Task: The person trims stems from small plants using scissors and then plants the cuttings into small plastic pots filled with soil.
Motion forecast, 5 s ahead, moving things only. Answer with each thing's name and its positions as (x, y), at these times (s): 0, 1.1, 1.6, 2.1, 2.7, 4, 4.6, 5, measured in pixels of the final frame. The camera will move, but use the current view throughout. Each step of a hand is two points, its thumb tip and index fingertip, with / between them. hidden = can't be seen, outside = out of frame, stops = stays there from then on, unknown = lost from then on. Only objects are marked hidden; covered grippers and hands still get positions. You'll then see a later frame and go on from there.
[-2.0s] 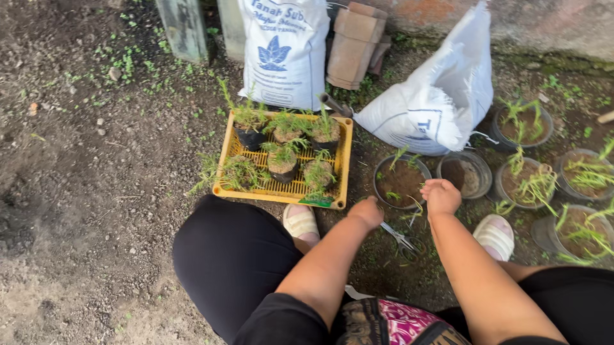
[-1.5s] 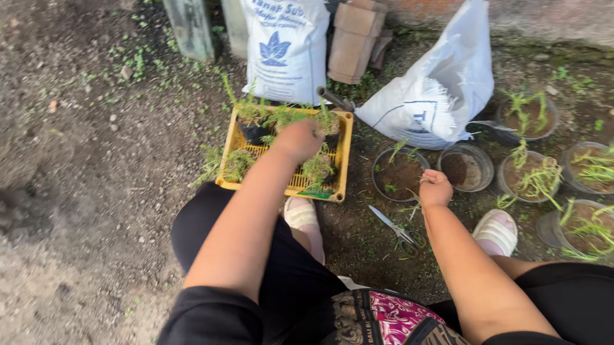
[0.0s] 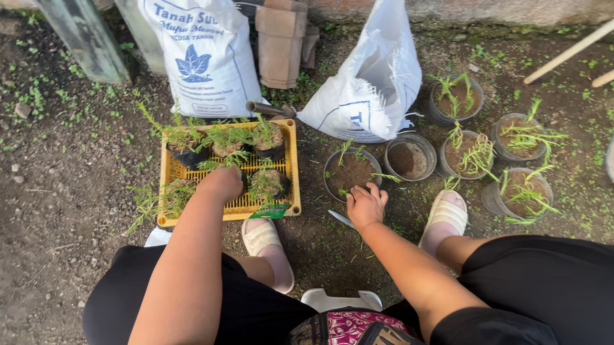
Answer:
metal scissors with dark handles: (345, 221) (345, 221) (345, 221) (345, 221) (345, 231) (350, 242) (286, 218) (290, 215)
left hand: (237, 178)/(235, 178) (226, 180)/(225, 178) (241, 159)/(240, 158) (235, 171)/(237, 167) (237, 171)/(236, 170) (159, 140)/(152, 135) (174, 171)/(173, 172) (175, 162)/(173, 163)
right hand: (350, 197)/(353, 191) (355, 186)/(352, 176) (317, 177)/(321, 172) (330, 224)/(335, 211) (358, 244)/(359, 218) (362, 254)/(358, 242) (301, 238)/(299, 222) (305, 237)/(306, 223)

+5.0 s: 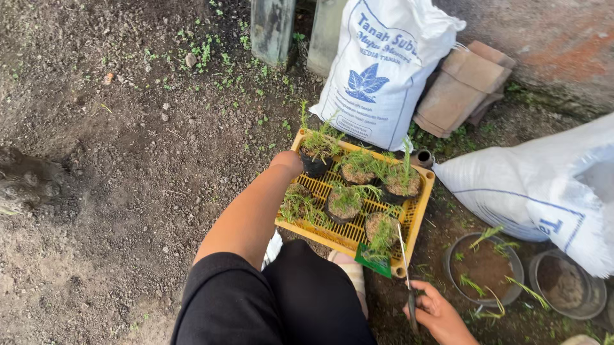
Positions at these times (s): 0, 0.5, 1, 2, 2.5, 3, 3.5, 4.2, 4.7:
metal scissors with dark handles: (408, 279) (400, 261) (404, 252) (403, 245) (402, 246) (396, 230) (329, 164) (319, 149) (321, 149)
curled green stem cutting: hidden hidden hidden hidden hidden (328, 122) (309, 118) stops
left hand: (297, 163)/(292, 162) (303, 153)/(293, 147) (304, 163)/(294, 152) (315, 161)/(313, 160) (324, 150)/(323, 154) (318, 146)/(320, 143) (314, 137)/(314, 140) (311, 131)/(308, 136) (309, 131)/(306, 136)
right hand: (408, 305)/(409, 287) (405, 294)/(403, 271) (408, 283)/(406, 263) (407, 277)/(406, 259) (407, 278)/(406, 261) (404, 265)/(402, 246) (350, 197)/(346, 182) (332, 177)/(340, 166) (330, 178)/(335, 170)

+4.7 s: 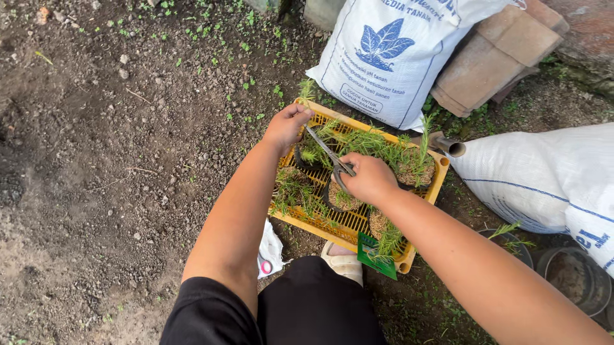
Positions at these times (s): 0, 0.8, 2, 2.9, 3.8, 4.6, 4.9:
metal scissors with dark handles: (334, 159) (395, 216) (432, 234) (420, 206) (429, 225) (434, 216) (423, 202)
curled green stem cutting: (306, 96) (290, 100) (389, 134) (361, 120) (393, 128) (396, 131) (383, 121)
left hand: (310, 111)/(306, 117) (307, 126)/(296, 121) (377, 166)/(372, 143) (344, 137)/(341, 134) (380, 146)/(373, 145) (398, 149)/(383, 157) (374, 144)/(369, 141)
right hand: (335, 177)/(342, 165) (395, 245)/(399, 224) (428, 250)/(426, 236) (415, 220)/(419, 209) (426, 243)/(425, 228) (429, 234)/(429, 219) (421, 213)/(422, 202)

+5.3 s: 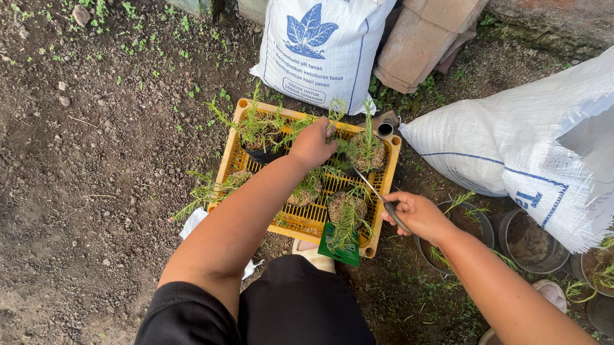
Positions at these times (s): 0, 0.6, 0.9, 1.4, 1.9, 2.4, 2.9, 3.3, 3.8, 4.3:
metal scissors with dark handles: (382, 199) (384, 203) (387, 198) (388, 191) (390, 196) (395, 201) (393, 199) (390, 207) (389, 209) (405, 203)
curled green stem cutting: (335, 113) (327, 105) (324, 98) (347, 103) (338, 101) (342, 106) (354, 108) (359, 109) (367, 113) (351, 119)
left hand: (336, 144)/(326, 136) (326, 129)/(319, 129) (333, 114)/(319, 127) (346, 128)/(337, 129) (341, 131)/(337, 128) (344, 140)/(338, 134) (358, 139)/(352, 135) (371, 138)/(355, 133) (376, 148)/(363, 137) (362, 148)/(350, 144)
right hand: (385, 214)/(383, 201) (386, 217)/(386, 203) (385, 210)/(384, 197) (389, 205)/(387, 192) (389, 210)/(388, 197) (394, 216)/(394, 203) (392, 216)/(391, 201) (388, 220)/(390, 206) (386, 224)/(386, 208) (401, 221)/(400, 205)

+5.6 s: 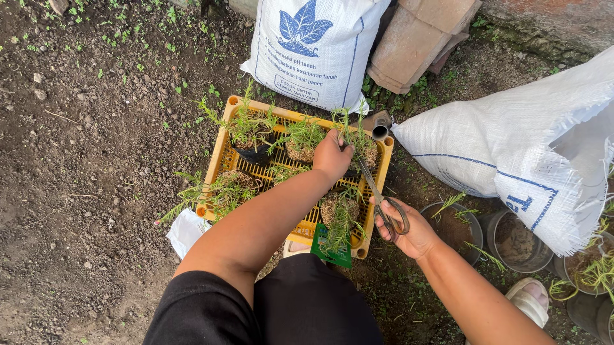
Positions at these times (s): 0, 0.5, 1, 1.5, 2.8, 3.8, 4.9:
metal scissors with dark handles: (377, 196) (391, 229) (390, 286) (395, 309) (396, 298) stops
curled green stem cutting: (341, 123) (341, 116) (290, 91) (418, 246) (448, 234) (457, 209) (458, 223)
straight green stem cutting: (360, 125) (350, 125) (333, 152) (475, 318) (602, 330) (535, 266) hidden
left hand: (353, 148)/(339, 146) (353, 142)/(342, 142) (304, 138)/(287, 134) (426, 289)/(418, 272) (449, 253)/(458, 262) (462, 231)/(459, 228) (446, 235)/(439, 234)
right hand: (386, 201)/(373, 201) (388, 249)/(388, 234) (389, 302)/(397, 288) (397, 311)/(396, 306) (531, 270)/(523, 260) (474, 236)/(480, 232) (458, 267)/(442, 243)

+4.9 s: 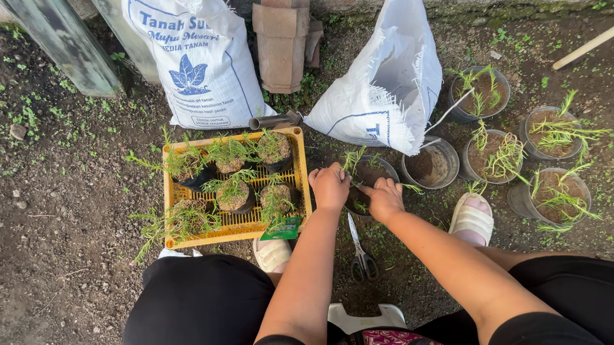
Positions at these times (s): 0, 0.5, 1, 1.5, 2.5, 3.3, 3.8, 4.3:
right hand: (376, 200)/(359, 187) (374, 200)/(357, 185) (374, 198)/(358, 186) (372, 198)/(357, 187) (368, 197)/(357, 187) (369, 193)/(360, 187) (355, 185)/(355, 180) (360, 189)/(362, 185)

